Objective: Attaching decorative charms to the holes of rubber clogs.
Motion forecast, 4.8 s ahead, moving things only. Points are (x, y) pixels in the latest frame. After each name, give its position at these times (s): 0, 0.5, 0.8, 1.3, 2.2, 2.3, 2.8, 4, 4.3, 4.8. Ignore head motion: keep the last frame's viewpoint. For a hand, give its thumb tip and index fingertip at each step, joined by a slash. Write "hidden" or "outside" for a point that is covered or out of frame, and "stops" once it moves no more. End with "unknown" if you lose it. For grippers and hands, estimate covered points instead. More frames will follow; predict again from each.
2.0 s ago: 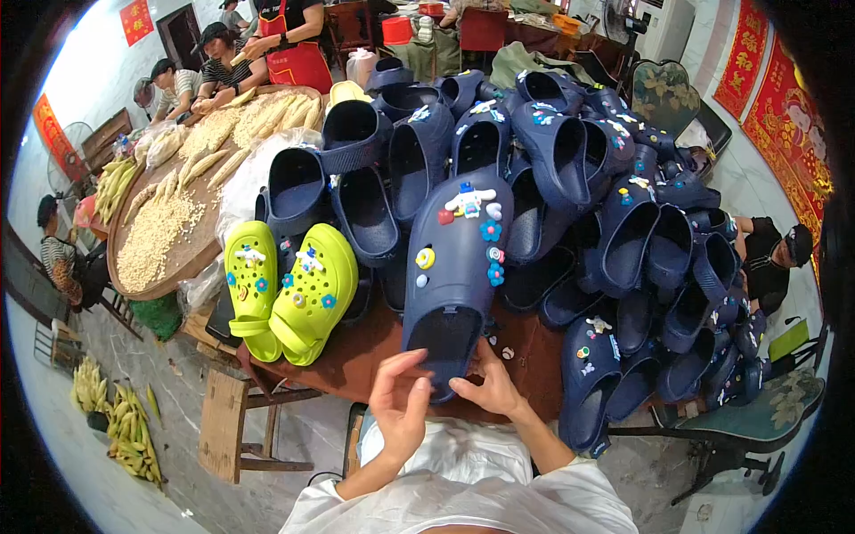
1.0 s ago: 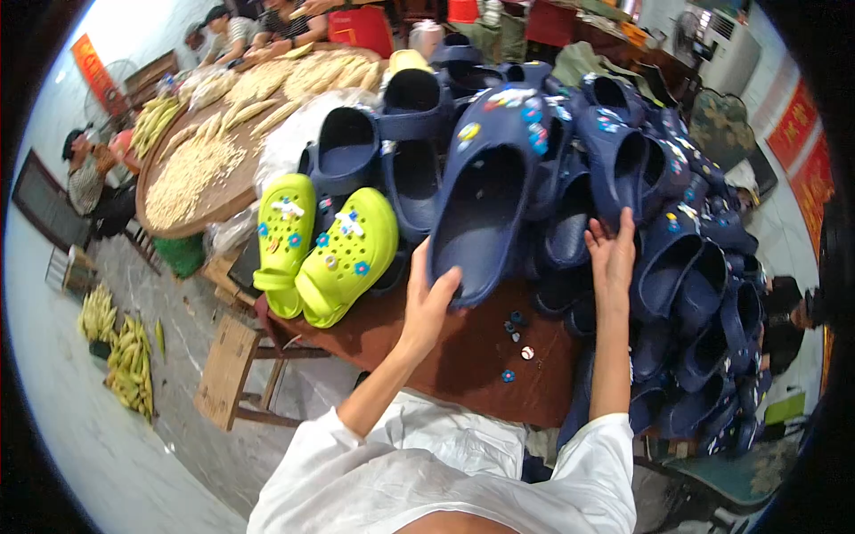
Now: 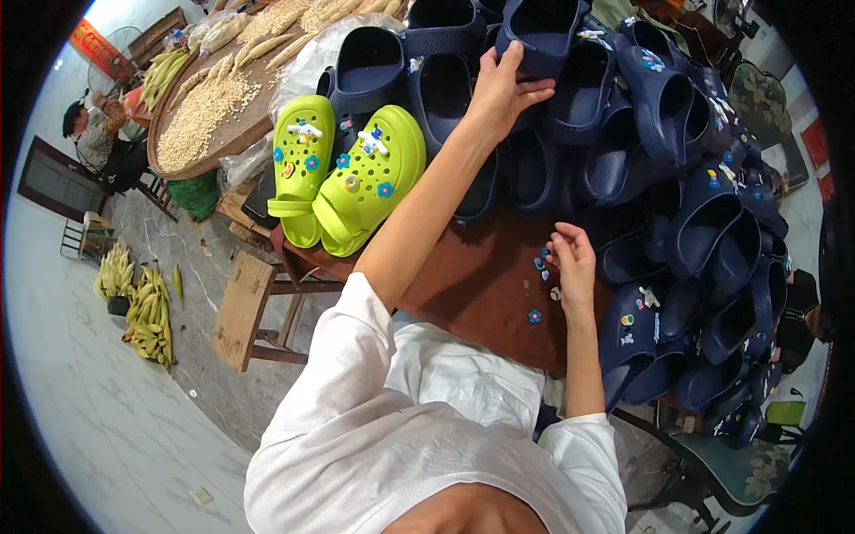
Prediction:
pair of lime green clogs: (343, 176) (343, 176) (343, 176) (341, 172) (293, 175) (292, 175) (285, 177) stops
navy clog with charms: (369, 69) (369, 69) (369, 69) (369, 69) (369, 69) (369, 69) (371, 67) (447, 131) stops
navy clog with charms: (347, 132) (347, 132) (347, 132) (347, 132) (347, 132) (347, 132) (347, 132) (337, 156) (344, 177) (382, 242)
left hand: (517, 44)/(519, 48) (374, 180)/(345, 144) (315, 238)/(293, 212) (327, 194)/(318, 178) (289, 208)/(276, 198) (288, 211)/(276, 200) (287, 216)/(271, 203) (277, 220)/(267, 206) (252, 225)/(263, 198) (273, 215)/(267, 201)
right hand: (557, 236)/(556, 225) (571, 248)/(570, 241) (497, 248)/(495, 238) (422, 236)/(424, 214) (399, 184)/(402, 156) (391, 161)/(395, 125) (381, 129)/(371, 113) (351, 142)/(348, 153) (349, 142)/(350, 156) (406, 228)/(397, 232)

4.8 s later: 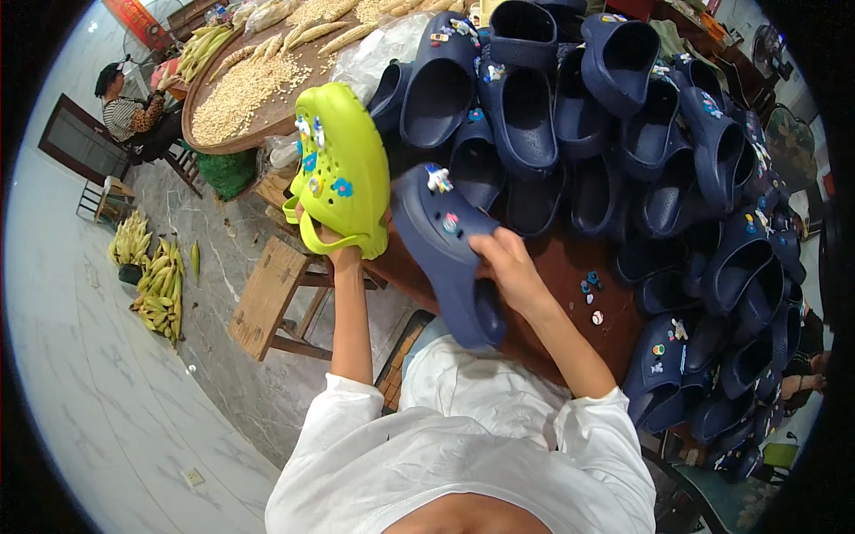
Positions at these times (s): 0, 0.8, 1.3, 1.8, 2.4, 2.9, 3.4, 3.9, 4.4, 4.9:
pair of lime green clogs: (338, 171) (407, 171) stops
navy clog with charms: (448, 251) (534, 314) (532, 310) (536, 306) (530, 307) (528, 313) (520, 313) (520, 312) (523, 312) (530, 314)
blue flower charm: (574, 335) (574, 335) (574, 335) (576, 332) (568, 287) (573, 297) (569, 297) (566, 301) (566, 301) hidden
left hand: (322, 207)/(315, 191) (403, 198)/(366, 182) (383, 253)/(366, 236) (538, 348)/(536, 327) (555, 312)/(557, 304) (546, 339)/(548, 325) (543, 347)/(547, 332) stops
right hand: (471, 239)/(458, 242) (524, 326)/(529, 318) (561, 346)/(563, 333) (573, 335)/(578, 327) (573, 288)/(572, 280) (577, 299)/(578, 292) (574, 302)/(575, 296) (572, 302)/(577, 280) stops

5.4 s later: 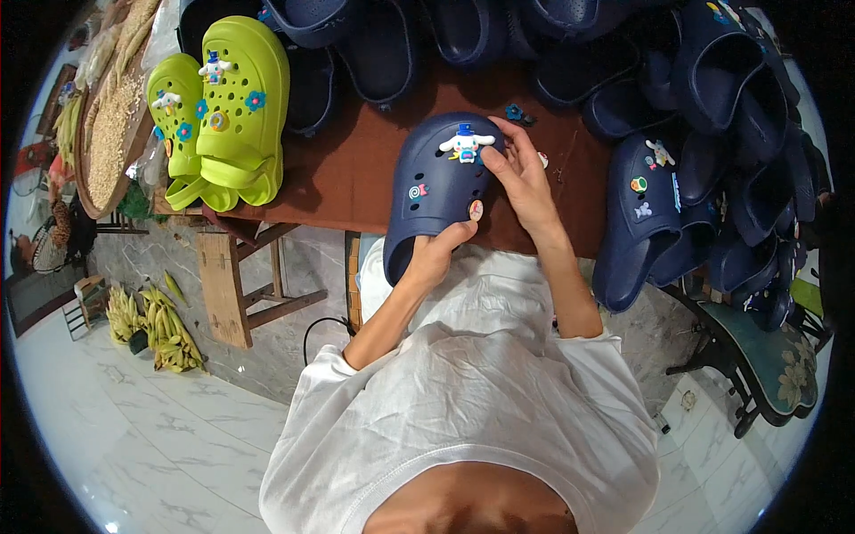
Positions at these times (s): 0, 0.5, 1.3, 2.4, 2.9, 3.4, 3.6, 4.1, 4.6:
blue flower charm: hidden hidden (464, 163) (490, 156) (496, 159) stops
pale lavender heart charm: (518, 140) (518, 140) (518, 140) (493, 174) (492, 176) stops
left hand: (469, 226)/(468, 203) (470, 227)/(469, 202) (443, 221)/(444, 205) (483, 211)/(482, 199) (489, 217)/(486, 206) (486, 227)/(481, 211) (482, 229)/(478, 212) (479, 233)/(476, 216) (472, 228)/(471, 200)
right hand: (483, 151)/(488, 121) (488, 154)/(493, 121) (530, 144)/(532, 136) (493, 183)/(495, 166) (495, 183)/(496, 170) (495, 178)/(500, 166) (492, 180)/(500, 154) (488, 179)/(500, 135) (490, 191)/(507, 139)

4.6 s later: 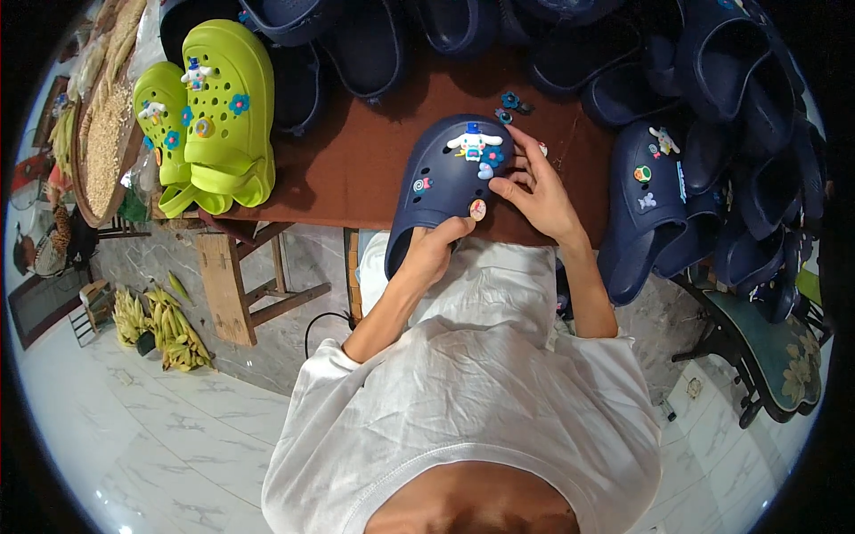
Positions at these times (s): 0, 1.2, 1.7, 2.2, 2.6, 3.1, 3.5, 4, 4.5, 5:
small dark green charm: (525, 108) (525, 108) (524, 107) (522, 106) (511, 154) (482, 192) (483, 195) (485, 199) stops
left hand: (469, 222)/(467, 192) (465, 230)/(463, 204) (463, 212)/(463, 198) (471, 209)/(467, 192) (474, 207)/(468, 194) (477, 210)/(471, 195) (481, 213)/(474, 193) (484, 214)/(476, 194) stops
right hand: (487, 183)/(504, 128) (491, 170)/(501, 132) (521, 121)/(520, 113) (528, 113)/(530, 97) (522, 150)/(516, 143) (491, 189)/(485, 180) (490, 193)/(486, 181) (492, 195)/(488, 188) (494, 194)/(493, 187) (494, 196)/(496, 189)

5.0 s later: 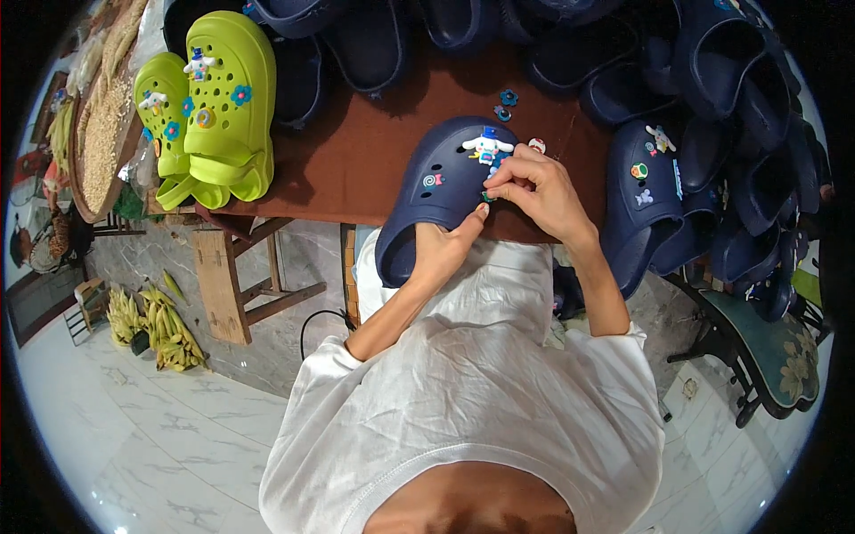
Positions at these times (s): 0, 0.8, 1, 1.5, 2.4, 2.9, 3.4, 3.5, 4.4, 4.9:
blue flower charm: (501, 158) (498, 154) (499, 156) (496, 155) (489, 169) (502, 186) (504, 185) (503, 183) hidden hidden
pale lavender heart charm: hidden (488, 167) (489, 169) (489, 168) (483, 183) (491, 198) (494, 196) (493, 195) hidden hidden
small dark green charm: (486, 195) (480, 186) (480, 187) (480, 187) (475, 201) (481, 215) (483, 213) (482, 212) hidden hidden
blue flower charm: (508, 97) (508, 97) (508, 97) (508, 97) (508, 97) (508, 97) (518, 99) (522, 100) (455, 170) (473, 181)
left hand: (486, 209)/(477, 192) (479, 202)/(477, 186) (480, 203)/(476, 190) (481, 202)/(477, 190) (411, 205)/(428, 180) (417, 204)/(430, 188) (423, 202)/(436, 188) (422, 198)/(435, 184) (437, 200)/(443, 186) (459, 207)/(457, 185)
right hand: (493, 192)/(494, 185) (488, 191)/(494, 181) (487, 192)/(492, 183) (484, 191)/(491, 183) (499, 169)/(510, 145) (516, 100)/(512, 83) (519, 107)/(524, 94) (523, 110)/(530, 96) (468, 190)/(460, 175) (488, 189)/(486, 172)

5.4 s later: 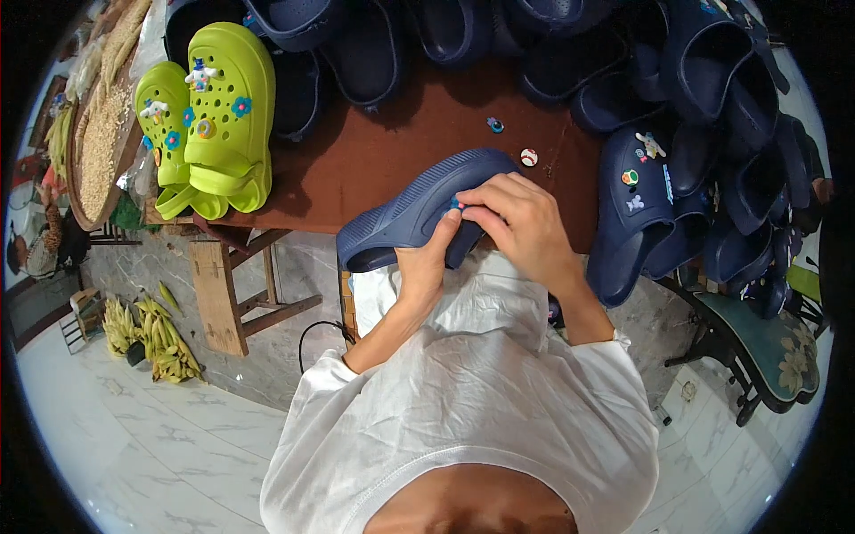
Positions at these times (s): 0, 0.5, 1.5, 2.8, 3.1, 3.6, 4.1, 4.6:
navy clog with charms: (419, 214) (423, 212) (423, 206) (427, 203) stops
blue flower charm: (457, 203) (464, 196) (467, 193) hidden (480, 180) (480, 185) (481, 194) (478, 185)
small pink and blue charm: (494, 124) (494, 124) (494, 124) hidden (452, 206) stops
right hand: (471, 213)/(472, 202) (472, 197)/(481, 142) (472, 197)/(466, 145) (479, 187)/(483, 172) (467, 216)/(459, 199) (477, 212)/(467, 199) (525, 186)/(521, 178) (483, 221)/(473, 191)

